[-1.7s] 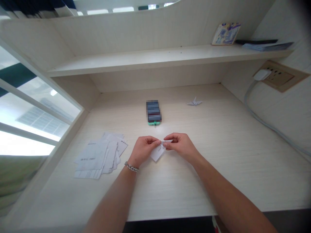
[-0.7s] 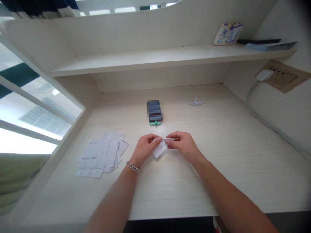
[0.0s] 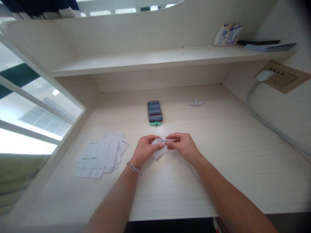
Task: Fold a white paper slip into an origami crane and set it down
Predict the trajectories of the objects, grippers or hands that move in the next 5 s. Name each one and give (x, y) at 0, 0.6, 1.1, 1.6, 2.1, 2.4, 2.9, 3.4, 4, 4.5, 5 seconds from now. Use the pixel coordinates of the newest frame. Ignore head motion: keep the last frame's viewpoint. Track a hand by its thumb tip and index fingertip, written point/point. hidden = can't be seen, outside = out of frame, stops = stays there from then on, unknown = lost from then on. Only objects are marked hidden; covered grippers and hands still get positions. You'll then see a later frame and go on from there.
left hand: (165, 145)/(162, 141) (165, 147)/(163, 142) (165, 149)/(163, 143) (165, 149)/(163, 144) (164, 145)/(163, 145) (164, 144)/(163, 145) (163, 144)/(163, 145) (164, 144)/(164, 146) (162, 142)/(161, 144) (159, 139)/(161, 142) (162, 142)/(163, 145)
right hand: (165, 143)/(166, 139) (167, 140)/(167, 139) (167, 141)/(167, 141) (167, 141)/(168, 141) (164, 144)/(165, 145) (165, 145)/(165, 146) (166, 143)/(166, 144) (165, 144)/(165, 146) (166, 142)/(166, 144) (165, 142)/(166, 145) (165, 145)/(164, 146)

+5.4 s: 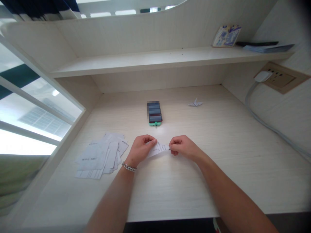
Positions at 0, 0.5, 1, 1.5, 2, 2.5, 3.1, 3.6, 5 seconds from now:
folded white paper slip: (158, 150) (159, 148) (159, 149) (159, 152) (165, 156) (162, 158) (163, 148) (158, 152) (164, 142)
left hand: (158, 141)/(158, 144) (157, 141)/(157, 142) (157, 140)/(156, 142) (161, 144)/(161, 146) (158, 150)/(161, 152) (163, 147)/(165, 149) (161, 141)/(161, 142) (158, 144)/(158, 147) (161, 142)/(160, 140)
right hand: (171, 148)/(169, 150) (171, 141)/(168, 143) (172, 147)/(171, 149) (166, 143)/(167, 145) (172, 142)/(173, 145) (168, 146)/(169, 148) (172, 138)/(172, 141) (173, 149)/(171, 151) (165, 144)/(165, 145)

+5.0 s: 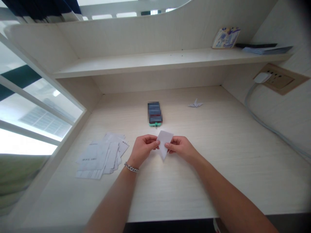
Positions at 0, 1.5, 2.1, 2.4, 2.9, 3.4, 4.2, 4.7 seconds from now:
folded white paper slip: (164, 142) (162, 152) (160, 153) (160, 152) (160, 152) (160, 150) (162, 148) (161, 147)
right hand: (165, 145)/(165, 145) (164, 148)/(165, 146) (164, 148)/(166, 146) (164, 148)/(165, 146) (164, 149)/(166, 146) (164, 148)/(166, 145) (167, 142)/(167, 138) (166, 142)/(166, 140)

